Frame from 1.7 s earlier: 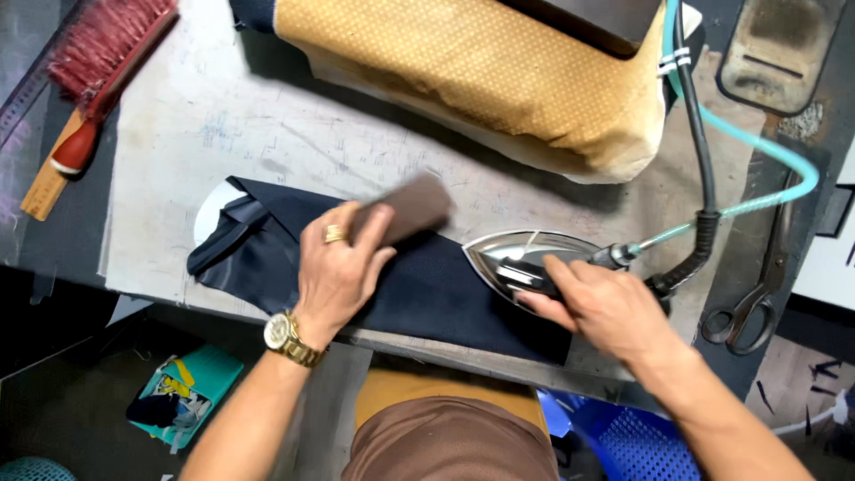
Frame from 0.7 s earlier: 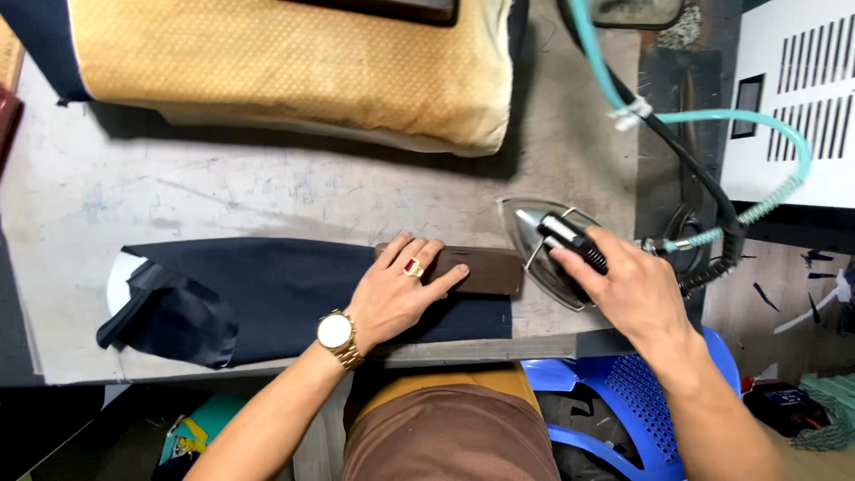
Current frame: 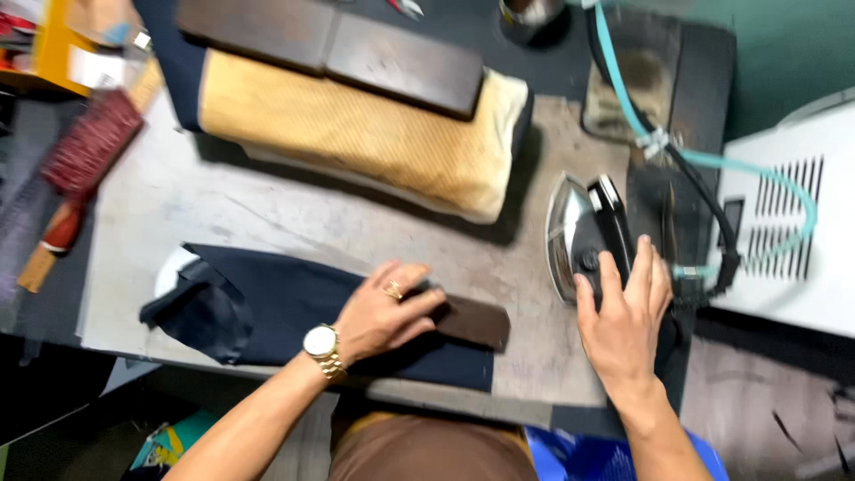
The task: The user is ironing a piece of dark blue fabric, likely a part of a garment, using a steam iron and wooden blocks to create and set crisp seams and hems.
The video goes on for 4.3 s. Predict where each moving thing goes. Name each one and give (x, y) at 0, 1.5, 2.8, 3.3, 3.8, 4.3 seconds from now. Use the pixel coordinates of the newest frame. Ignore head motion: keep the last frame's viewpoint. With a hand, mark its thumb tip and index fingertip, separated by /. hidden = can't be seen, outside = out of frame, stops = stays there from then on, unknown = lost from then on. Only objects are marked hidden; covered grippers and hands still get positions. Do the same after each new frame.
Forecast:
tan scorched pressing cloth: (361, 134) (342, 167) (346, 264) (346, 264) (356, 263) (306, 261)
left hand: (437, 322)/(445, 294) (258, 307)/(222, 322) (231, 80)/(217, 36) (295, 58)/(301, 14) (314, 213)/(310, 203) (239, 245)/(241, 276)
right hand: (581, 276)/(606, 257) (491, 253)/(522, 236) (449, 152)/(458, 139) (457, 112)/(464, 94) (366, 220)/(366, 211) (358, 229)/(362, 219)

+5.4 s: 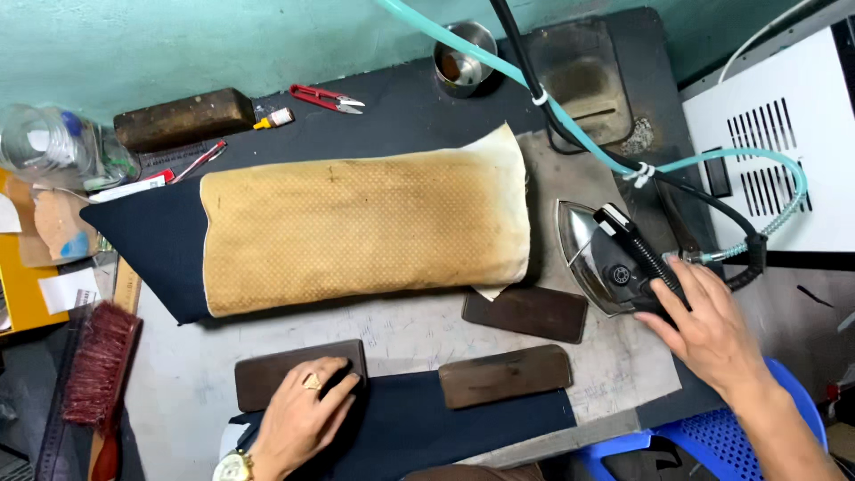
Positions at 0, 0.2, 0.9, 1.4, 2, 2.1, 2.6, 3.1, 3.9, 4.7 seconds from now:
steam iron: (624, 263) (619, 265) (506, 230) (332, 207) (490, 224) (489, 215) (478, 229) (477, 235) (463, 239) (484, 220)
wide dark wooden block: (301, 375) (296, 385) (268, 377) (201, 323) (310, 196) stops
wide dark wooden block: (525, 311) (525, 311) (525, 311) (525, 311) (525, 311) (525, 311) (525, 311) (532, 307) (388, 344) (341, 327)
left hand: (356, 399)/(360, 379) (404, 391)/(414, 370) (286, 400)/(283, 362) (217, 365)/(189, 323) (336, 243)/(336, 227) (413, 344)/(416, 333) (495, 400)/(519, 384) (514, 320)/(540, 303) (383, 390)/(381, 356) (344, 368)/(336, 337)
right hand: (636, 319)/(653, 285) (651, 317)/(651, 260) (468, 198)/(493, 187) (238, 184)/(296, 162) (456, 161)/(498, 157) (460, 148)/(501, 145) (443, 168)/(487, 177) (443, 177)/(495, 158) (424, 189)/(477, 173) (453, 154)/(507, 155)

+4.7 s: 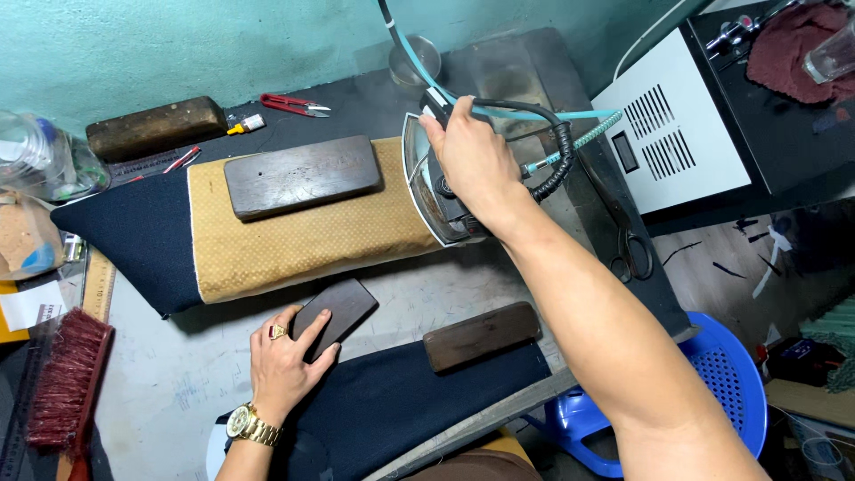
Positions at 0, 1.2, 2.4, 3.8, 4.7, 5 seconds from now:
steam iron: (452, 180) (493, 168) (546, 198) stops
narrow brown wooden clapper: (481, 335) (481, 335) (481, 335) (491, 334) (392, 297) (389, 295)
wide dark wooden block: (302, 175) (302, 175) (299, 180) (319, 197) (319, 197) hidden
wide dark wooden block: (325, 318) (391, 180) (424, 202) stops
left hand: (335, 345)/(326, 314) (439, 195)/(401, 176) (348, 202)/(338, 153) (482, 361)/(483, 332) (412, 316)/(422, 306) (515, 355)/(502, 347)
right hand: (423, 117)/(465, 121) (471, 111)/(493, 96) (463, 168)/(460, 153) (564, 228)/(571, 207) (551, 345)/(546, 331) (534, 400)/(522, 384)

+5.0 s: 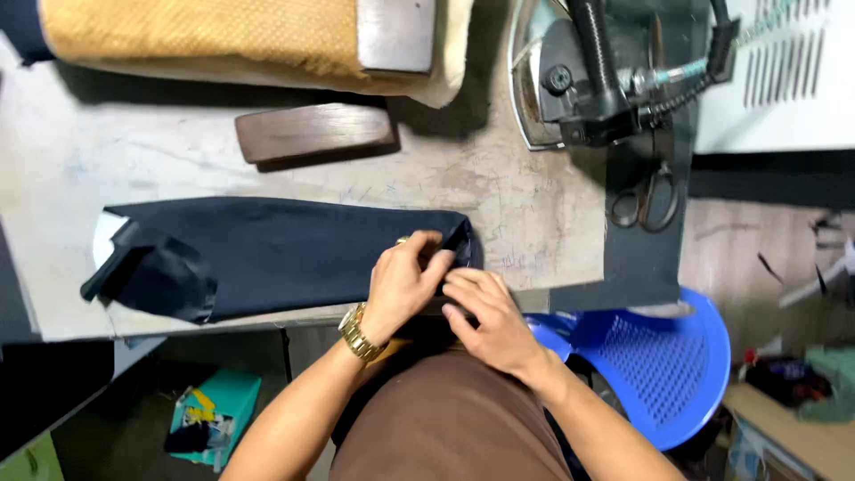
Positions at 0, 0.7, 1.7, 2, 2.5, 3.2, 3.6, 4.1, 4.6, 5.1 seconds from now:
navy sleeve with satin lining: (287, 258) (262, 257) (262, 251) (251, 252) (243, 253) (243, 254) (245, 257) (249, 261) (282, 257) (285, 257)
left hand: (448, 254)/(441, 241) (394, 258)/(410, 240) (404, 240)/(416, 232) (402, 248)/(407, 250) (385, 252)/(392, 260) (386, 241)/(392, 247) (397, 245)/(406, 248) (405, 250)/(407, 243) (464, 315)/(445, 295) (451, 301)/(461, 291)
right hand: (447, 306)/(439, 286) (451, 192)/(438, 191) (433, 230)/(430, 220) (420, 249)/(417, 233) (409, 255)/(410, 244) (407, 254)/(409, 259) (406, 246)/(401, 245) (428, 236)/(427, 234) (571, 135)/(562, 138) unknown

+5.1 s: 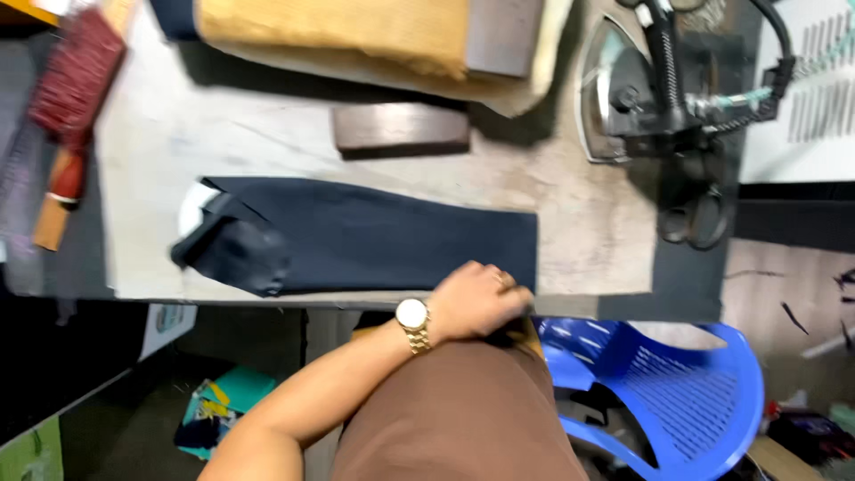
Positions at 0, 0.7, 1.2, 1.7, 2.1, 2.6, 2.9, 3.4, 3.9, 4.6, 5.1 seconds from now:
narrow brown wooden clapper: (401, 128) (401, 128) (401, 128) (401, 128) (401, 128) (401, 128) (401, 128) (401, 128) (402, 124) (499, 241) (499, 241)
navy sleeve with satin lining: (361, 240) (345, 252) (348, 235) (352, 243) (349, 270) (323, 274) (359, 244) (369, 258) (358, 216) (342, 222) (332, 222)
left hand: (508, 298)/(518, 289) (265, 216)/(253, 189) (366, 235)/(365, 197) (261, 209)/(257, 192) (163, 257)/(168, 253) (95, 269)/(102, 259) (226, 194)/(230, 177) (310, 212)/(303, 184) (328, 178)/(332, 157) (308, 179)/(310, 167) (316, 191)/(319, 173)

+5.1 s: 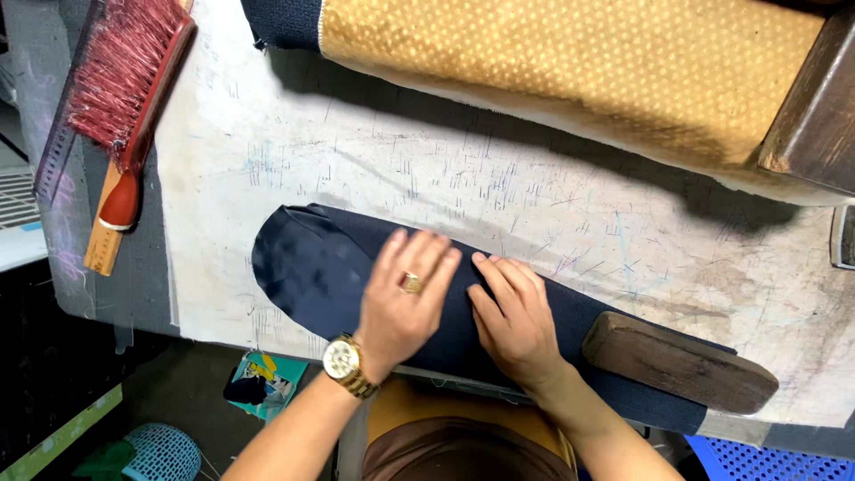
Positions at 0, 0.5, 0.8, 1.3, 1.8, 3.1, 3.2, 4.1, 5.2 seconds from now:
left hand: (445, 270)/(454, 250) (447, 281)/(457, 257) (447, 280)/(458, 254) (447, 280)/(460, 249) (445, 279)/(462, 246) (440, 279)/(458, 248) (441, 277)/(459, 247) (446, 261)/(454, 242) (446, 254)/(436, 250)
right hand: (470, 290)/(469, 283) (461, 289)/(461, 282) (461, 286)/(464, 280) (455, 285)/(462, 275) (455, 287)/(459, 275) (462, 285)/(457, 273) (463, 283)/(458, 271) (456, 292)/(461, 282) (462, 264)/(449, 245)

